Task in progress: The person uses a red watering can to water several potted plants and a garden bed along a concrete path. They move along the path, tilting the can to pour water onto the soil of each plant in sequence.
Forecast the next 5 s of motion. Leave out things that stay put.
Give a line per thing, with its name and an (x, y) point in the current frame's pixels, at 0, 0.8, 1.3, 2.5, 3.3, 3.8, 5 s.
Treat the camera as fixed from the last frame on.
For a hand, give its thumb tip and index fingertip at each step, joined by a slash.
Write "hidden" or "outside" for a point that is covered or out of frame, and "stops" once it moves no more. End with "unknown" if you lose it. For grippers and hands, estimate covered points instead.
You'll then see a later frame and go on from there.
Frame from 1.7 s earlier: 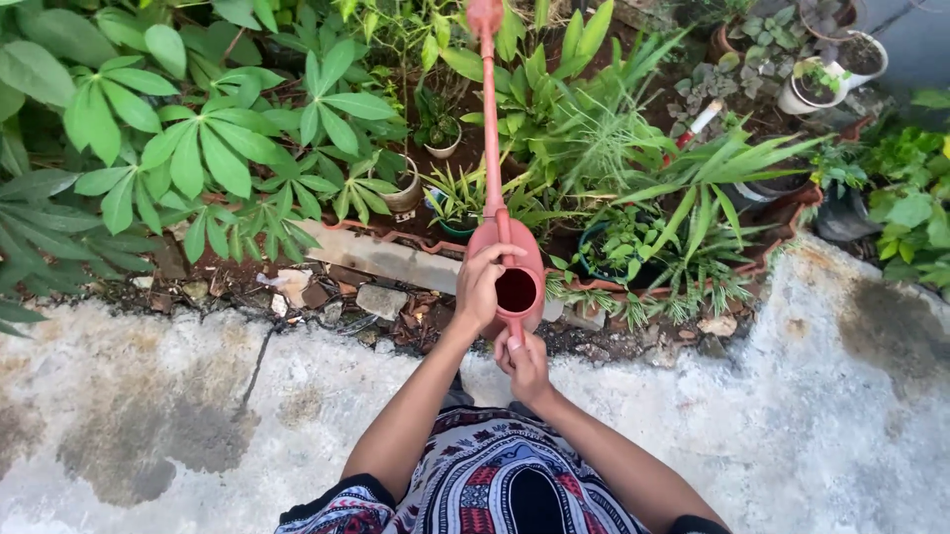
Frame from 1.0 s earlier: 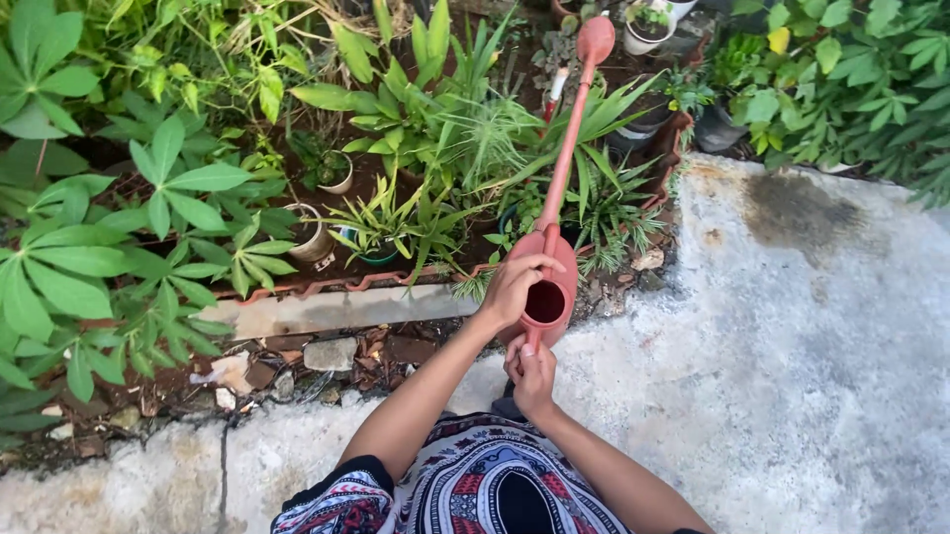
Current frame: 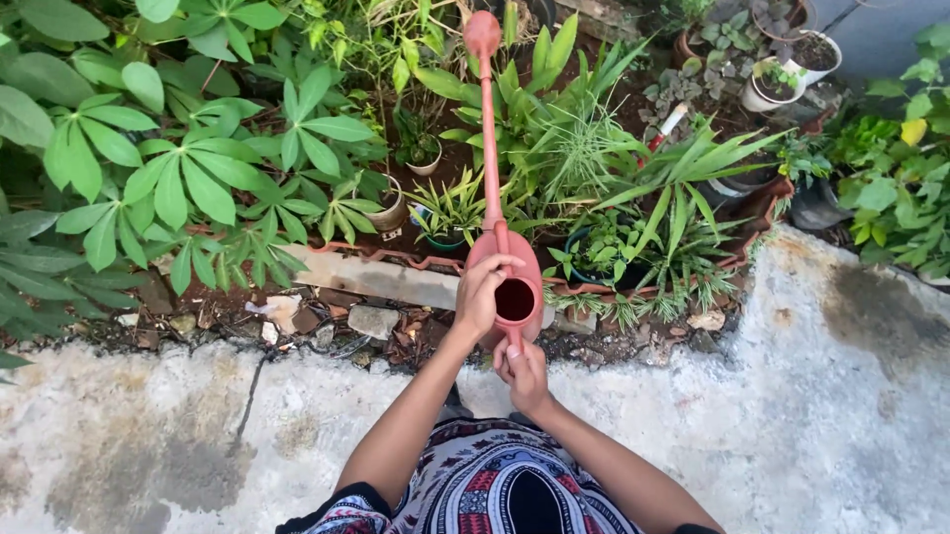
red watering can: (502, 258) (566, 279) (472, 270) (587, 277) (516, 267) (613, 294) (510, 281)
left hand: (503, 277)/(524, 267) (562, 295)/(581, 294) (473, 285)/(492, 273) (582, 299)/(606, 291) (514, 287)/(535, 275) (605, 304)/(628, 307) (509, 295)/(530, 283)
right hand: (511, 345)/(494, 366) (545, 363)/(520, 376) (493, 350)/(479, 375) (568, 363)/(543, 377) (524, 354)/(503, 375) (581, 372)/(550, 380) (528, 361)/(510, 384)

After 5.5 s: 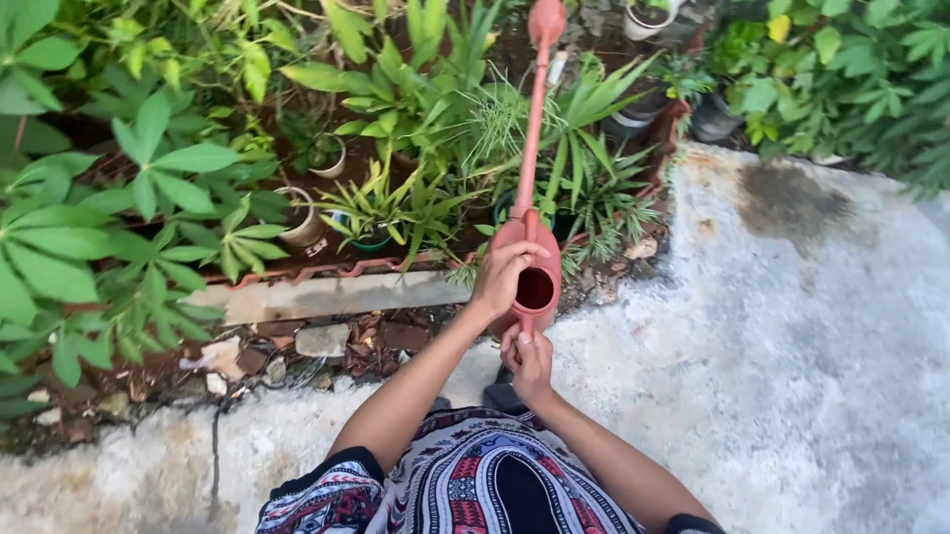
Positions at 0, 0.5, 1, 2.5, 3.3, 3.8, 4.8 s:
red watering can: (528, 248) (550, 253) (441, 260) (512, 248) (417, 281) (489, 239) (560, 234)
left hand: (525, 261)/(546, 255) (551, 261)/(572, 259) (444, 274)/(460, 262) (522, 263)/(533, 260) (427, 288)/(436, 279) (499, 242)/(510, 237) (566, 244)/(581, 237)
right hand: (527, 332)/(503, 349) (536, 331)/(513, 348) (477, 335)/(470, 359) (515, 334)/(493, 352) (465, 348)/(460, 373) (514, 315)/(495, 340) (555, 328)/(527, 340)

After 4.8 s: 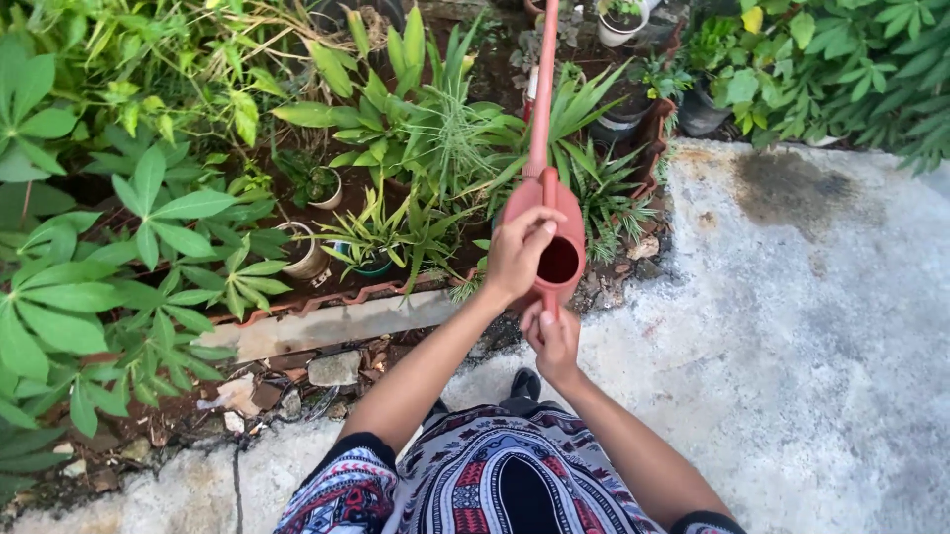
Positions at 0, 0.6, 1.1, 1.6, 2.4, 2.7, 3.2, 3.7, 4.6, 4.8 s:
red watering can: (545, 220) (583, 234) (542, 219) (511, 227) (480, 242) (465, 259) (426, 296) (499, 293) (442, 317) (432, 325)
left hand: (551, 228)/(564, 221) (583, 196)/(611, 210) (538, 233)/(567, 227) (493, 192)/(521, 197) (474, 242)/(495, 236) (449, 238)/(470, 235) (421, 299)/(437, 289) (490, 287)/(509, 284) (419, 317)/(446, 303) (411, 326)/(436, 313)
right hand: (548, 309)/(522, 326) (587, 266)/(557, 288) (557, 304)/(533, 324) (532, 251)/(515, 284) (504, 299)/(494, 324) (485, 287)/(477, 315) (467, 336)/(470, 360) (523, 337)/(515, 363) (478, 349)/(479, 375) (471, 353)/(475, 381)

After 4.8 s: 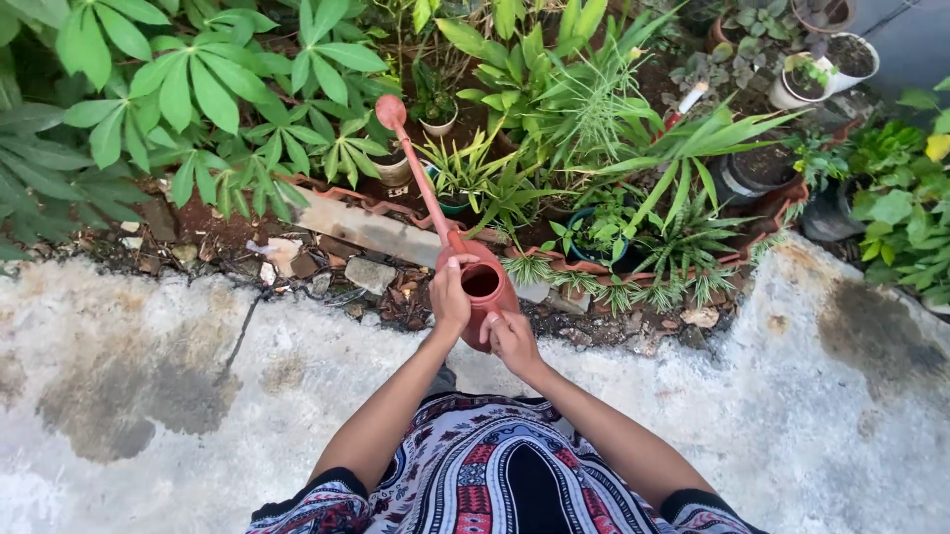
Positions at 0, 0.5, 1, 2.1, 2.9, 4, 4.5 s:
red watering can: (471, 271) (539, 270) (549, 261) (579, 246) (524, 234) (603, 250) (661, 246)
left hand: (453, 262)/(480, 262) (526, 257)/(552, 265) (537, 248)/(561, 259) (570, 230)/(590, 244) (514, 218)/(536, 225) (601, 240)/(618, 253) (668, 240)/(681, 253)
right hand: (493, 315)/(483, 342) (541, 323)/(524, 345) (547, 315)/(528, 335) (571, 300)/(548, 316) (525, 285)/(506, 306) (586, 308)/(557, 320) (630, 312)/(593, 316)

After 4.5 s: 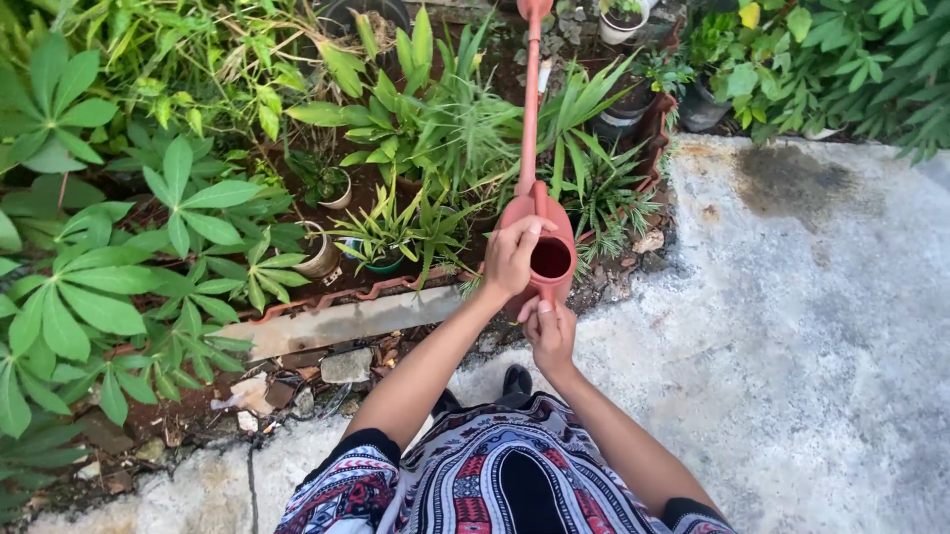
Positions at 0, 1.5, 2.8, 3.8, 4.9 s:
red watering can: (537, 231) (590, 253) (509, 247) (476, 247) (535, 237)
left hand: (537, 226)/(556, 229) (590, 234)/(610, 244) (501, 248)/(525, 246) (468, 252)/(492, 246) (535, 247)/(556, 245)
right hand: (545, 299)/(520, 318) (587, 304)/(559, 322) (530, 314)/(510, 338) (502, 317)/(487, 341) (554, 322)/(530, 343)

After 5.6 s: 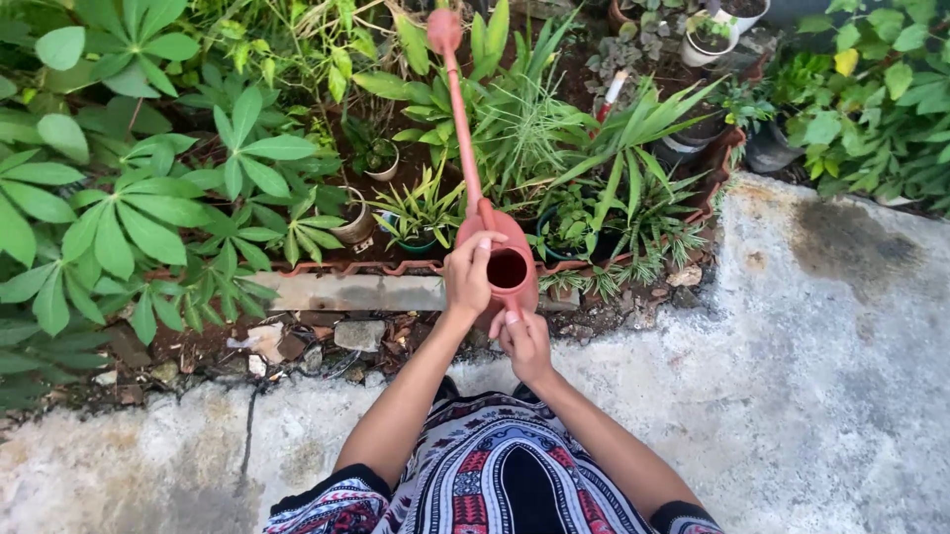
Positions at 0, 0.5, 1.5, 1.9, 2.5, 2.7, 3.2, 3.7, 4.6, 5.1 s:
red watering can: (493, 243) (461, 247) (563, 272) (511, 258) (450, 284) (454, 290) (473, 258) (546, 268) (472, 266) (527, 259)
left hand: (485, 245)/(506, 243) (452, 247)/(474, 244) (560, 267)/(580, 273) (507, 260)/(528, 259) (439, 286)/(461, 282) (444, 287)/(465, 282) (471, 261)/(491, 256) (546, 279)/(564, 279) (469, 272)/(488, 268) (527, 269)/(545, 267)
right hand: (510, 311)/(491, 335) (490, 311)/(475, 337) (550, 341)/(520, 351) (521, 333)/(499, 352) (479, 343)/(467, 368) (483, 345)/(470, 371) (501, 331)/(481, 353) (549, 353)/(521, 366) (508, 332)/(493, 358) (535, 347)/(510, 363)

